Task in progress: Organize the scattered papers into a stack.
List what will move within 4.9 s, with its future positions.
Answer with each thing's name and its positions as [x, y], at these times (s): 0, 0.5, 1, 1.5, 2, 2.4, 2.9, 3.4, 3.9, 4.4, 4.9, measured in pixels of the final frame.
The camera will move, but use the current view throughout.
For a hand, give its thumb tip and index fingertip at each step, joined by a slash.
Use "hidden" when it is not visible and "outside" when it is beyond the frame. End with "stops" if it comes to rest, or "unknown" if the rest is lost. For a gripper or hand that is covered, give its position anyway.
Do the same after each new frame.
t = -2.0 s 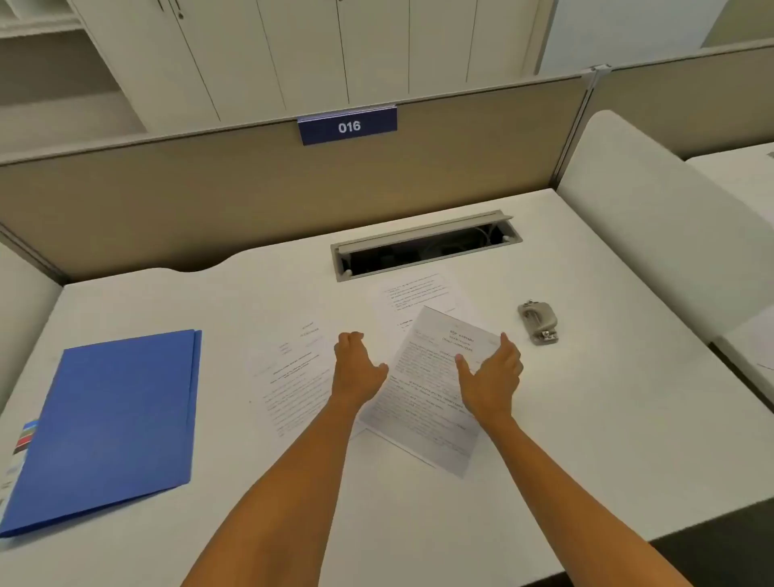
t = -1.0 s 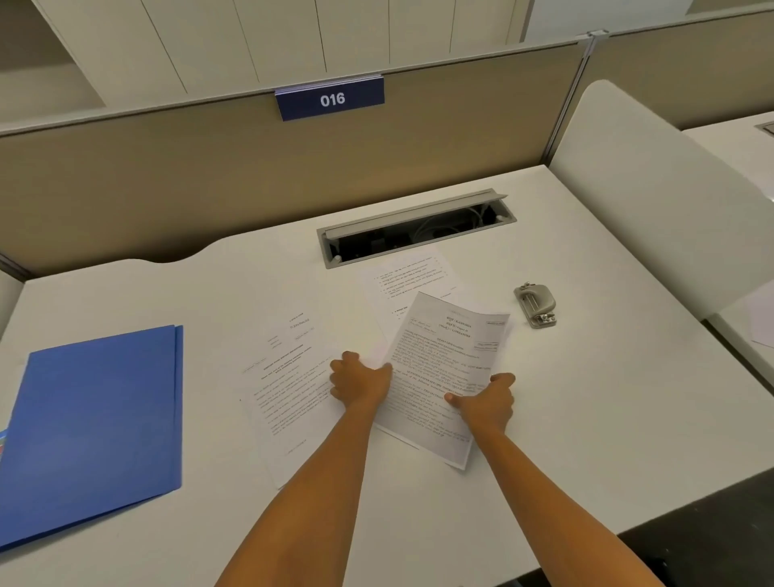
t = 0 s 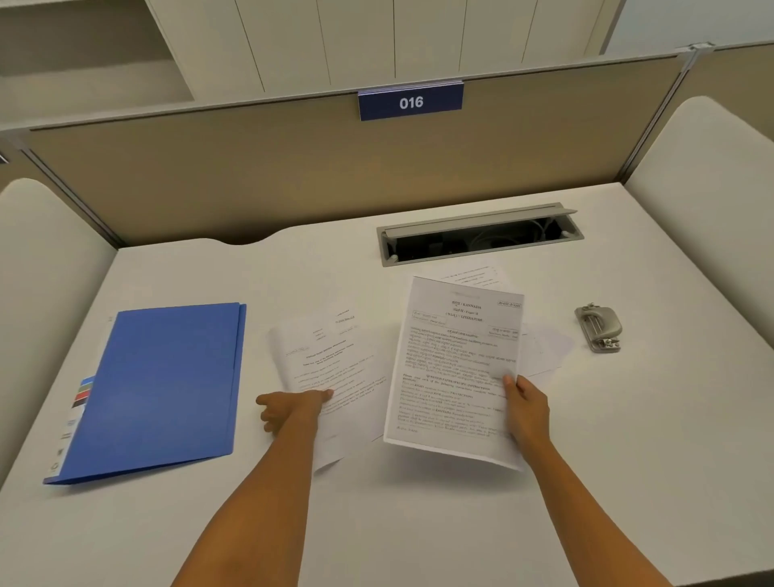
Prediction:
densely printed paper sheet: [457, 368] [455, 374] [451, 381] [473, 336] [465, 358] [465, 365] [471, 369] [464, 386] [423, 456] hidden hidden
paper sheet with heading and sparse text: [331, 380] [317, 356] [374, 337] [425, 363] [411, 355] [412, 362] [419, 364] [417, 380] [393, 448] hidden hidden
paper sheet with printed question list: [472, 277] [472, 277] [472, 277] [472, 277] [491, 320] [489, 322] [486, 312] [521, 257] [418, 367] [448, 369] [495, 370]
blank white paper sheet: [544, 349] [544, 349] [544, 349] [544, 349] [544, 349] [544, 349] [544, 349] [544, 349] [544, 349] [544, 349] [657, 296]
left hand: [331, 392]/[282, 404] [302, 371]/[292, 380] [349, 353]/[344, 360] [390, 373]/[382, 367] [378, 370]/[373, 362] [378, 378]/[373, 372] [385, 380]/[379, 374] [383, 384]/[378, 377] [367, 350]/[374, 364] [430, 350]/[422, 338] [464, 351]/[459, 337]
right hand: [507, 377]/[499, 396] [504, 379]/[496, 395] [499, 374]/[493, 393] [482, 365]/[485, 387] [507, 348]/[550, 337] [507, 351]/[563, 328] [525, 330]/[535, 330] [562, 298]/[556, 303] [462, 379]/[463, 380] [522, 362]/[559, 377] [497, 384]/[563, 376]

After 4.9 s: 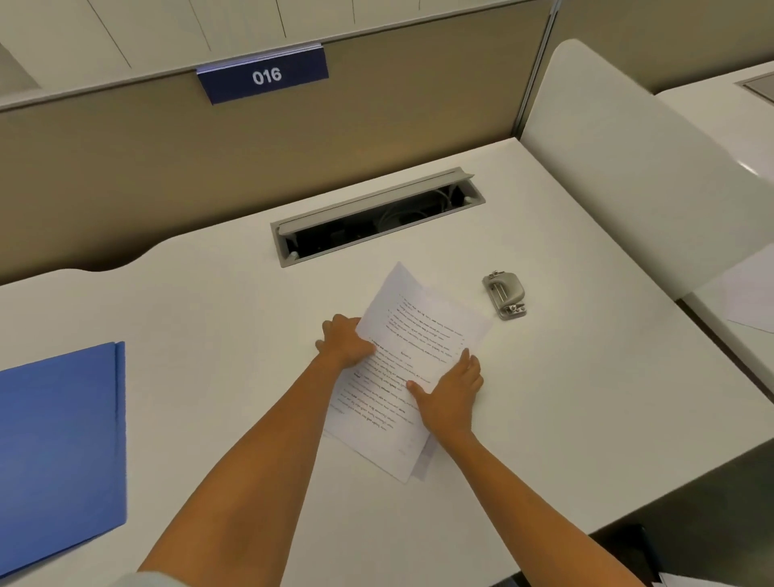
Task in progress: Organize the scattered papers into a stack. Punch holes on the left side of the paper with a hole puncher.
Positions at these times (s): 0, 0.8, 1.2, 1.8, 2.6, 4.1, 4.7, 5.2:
paper sheet with printed question list: [397, 369] [388, 376] [340, 363] [294, 350] [308, 353] [362, 386] stops
blank white paper sheet: [466, 320] [451, 343] hidden hidden hidden hidden hidden hidden
grey metal hole puncher: [504, 294] [504, 294] [504, 294] [504, 294] [504, 294] [504, 294] [501, 294] [382, 318]
left hand: [373, 348]/[368, 332] [375, 353]/[367, 342] [320, 341]/[310, 333] [272, 326]/[252, 307] [292, 345]/[265, 328] [335, 411]/[314, 370] [338, 409]/[317, 370] [359, 395]/[300, 336]
right hand: [409, 377]/[472, 354] [408, 376]/[472, 340] [370, 335]/[376, 325] [330, 321]/[335, 297] [336, 348]/[341, 318] [403, 329]/[425, 318] [499, 294]/[518, 300] [378, 321]/[383, 316]

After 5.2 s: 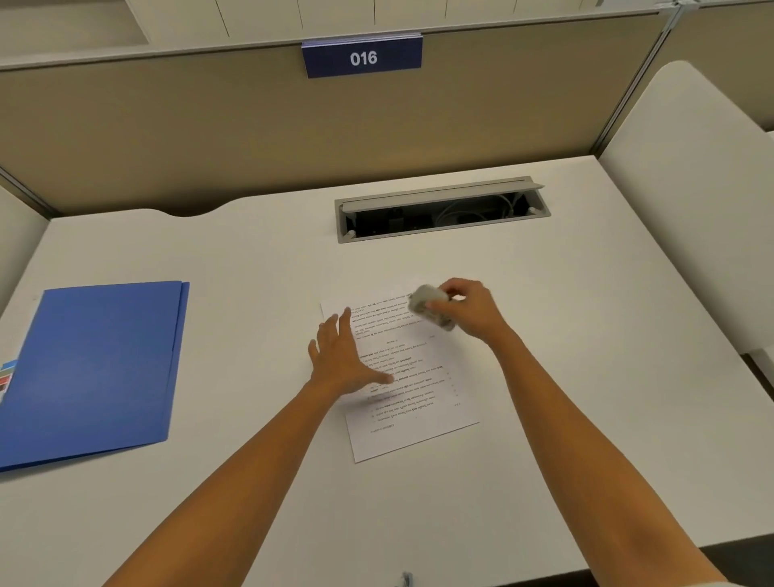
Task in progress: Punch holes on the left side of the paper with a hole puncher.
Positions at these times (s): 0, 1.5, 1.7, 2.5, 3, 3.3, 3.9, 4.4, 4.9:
paper sheet with printed question list: [397, 370] [397, 370] [397, 370] [404, 323] [408, 303] [408, 302] [394, 333] [381, 354] [376, 350]
grey metal hole puncher: [432, 306] [295, 357] [292, 362] stops
left hand: [394, 375]/[347, 308] [315, 356]/[278, 359] [345, 353]/[330, 337] [369, 297]/[361, 297] [387, 301]/[376, 284] [388, 313]/[376, 290] [307, 311]/[289, 313] [298, 359]/[293, 356] [299, 360]/[290, 356]
right hand: [426, 309]/[431, 306] [397, 378]/[455, 353] [395, 378]/[452, 354] [448, 309]/[445, 297] [429, 312]/[439, 290] [428, 314]/[438, 289] [415, 317]/[416, 317] [399, 342]/[402, 342] [396, 339]/[399, 339]

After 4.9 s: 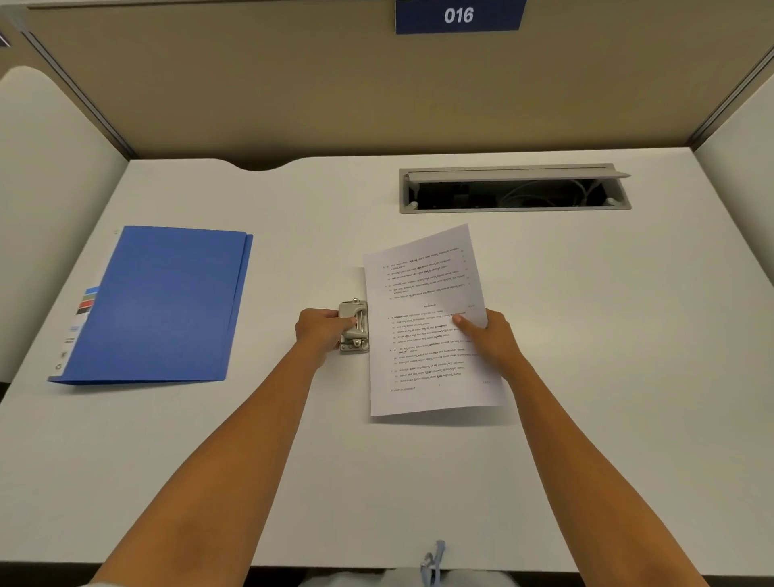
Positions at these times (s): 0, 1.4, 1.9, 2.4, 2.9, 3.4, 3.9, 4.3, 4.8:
grey metal hole puncher: [353, 327] [362, 329] [366, 333] [368, 333] [369, 335] [371, 334] [371, 333] [371, 332] [381, 324]
left hand: [356, 323]/[345, 318] [369, 330]/[357, 323] [373, 335]/[361, 327] [374, 335]/[362, 328] [376, 337]/[362, 329] [377, 338]/[364, 327] [377, 341]/[363, 327] [383, 316]/[360, 322] [408, 297]/[392, 272]
right hand: [456, 315]/[457, 317] [449, 326]/[451, 327] [450, 324]/[452, 325] [452, 326]/[454, 328] [451, 328]/[454, 329] [455, 328]/[456, 329] [454, 327]/[456, 329] [460, 310]/[468, 331] [472, 304]/[490, 332]

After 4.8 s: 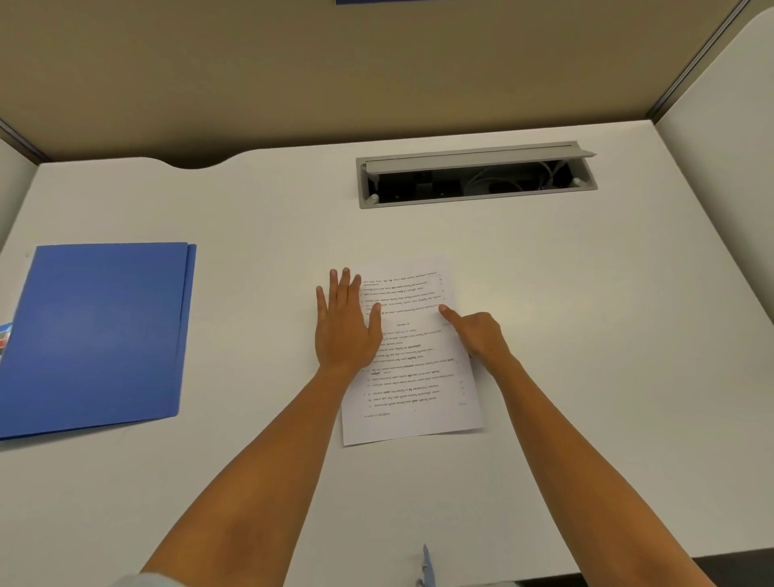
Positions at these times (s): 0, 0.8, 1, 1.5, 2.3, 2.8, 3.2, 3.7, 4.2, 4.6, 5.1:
grey metal hole puncher: [345, 344] [343, 346] [342, 347] [339, 348] [340, 341] [297, 342] [344, 341] [429, 343] [489, 320] [582, 292] [592, 289]
left hand: [374, 305]/[354, 277] [352, 315]/[346, 274] [349, 318]/[344, 273] [347, 321]/[343, 277] [353, 336]/[321, 336] [315, 339]/[295, 351] [354, 330]/[338, 343] [440, 371]/[429, 323] [493, 332]/[461, 285] [422, 337]/[373, 291] [410, 348]/[355, 298]
right hand: [443, 306]/[463, 335] [441, 311]/[473, 330] [442, 310]/[472, 331] [440, 310]/[472, 331] [445, 335]/[456, 346] [451, 336]/[452, 344] [444, 326]/[468, 305] [419, 373]/[421, 319] [476, 340]/[489, 314] [559, 298]/[585, 302] [569, 292]/[602, 302]

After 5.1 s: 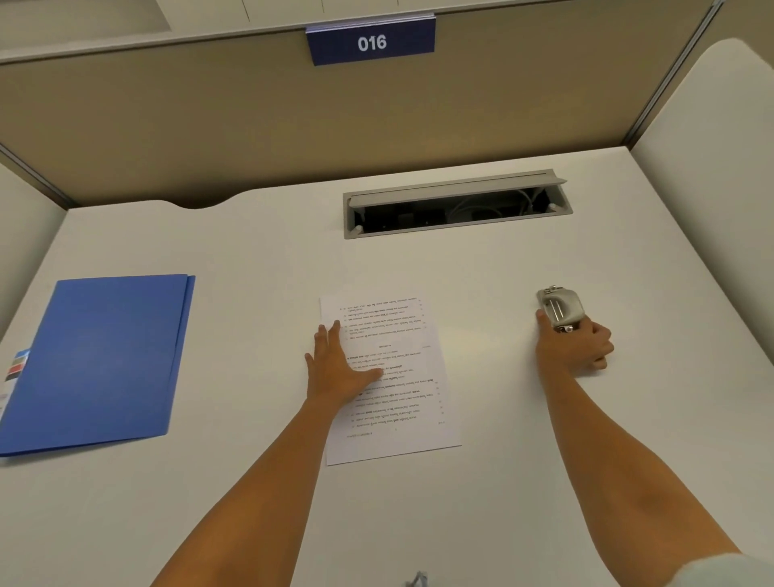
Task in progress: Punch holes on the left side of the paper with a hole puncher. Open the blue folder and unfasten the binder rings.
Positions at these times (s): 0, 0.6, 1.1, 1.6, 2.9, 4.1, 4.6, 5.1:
paper sheet with printed question list: [387, 374] [387, 374] [387, 374] [387, 374] [445, 385] [462, 370] stops
blue ring binder folder: [98, 359] [98, 359] [101, 359] [161, 361] [295, 348] [268, 332] [230, 339] [244, 348]
left hand: [383, 370]/[332, 322] [289, 350]/[248, 332] [183, 392]/[140, 383] [241, 404]/[213, 372] [345, 431]/[337, 375] [208, 346]/[199, 308] [59, 394]/[25, 386] [76, 431]/[7, 461]
right hand: [540, 313]/[574, 322] [442, 321]/[476, 300] [352, 358]/[360, 332] [323, 386]/[325, 360] [384, 386]/[380, 363] [305, 401]/[306, 365] [301, 398]/[303, 363] [304, 402]/[308, 378]

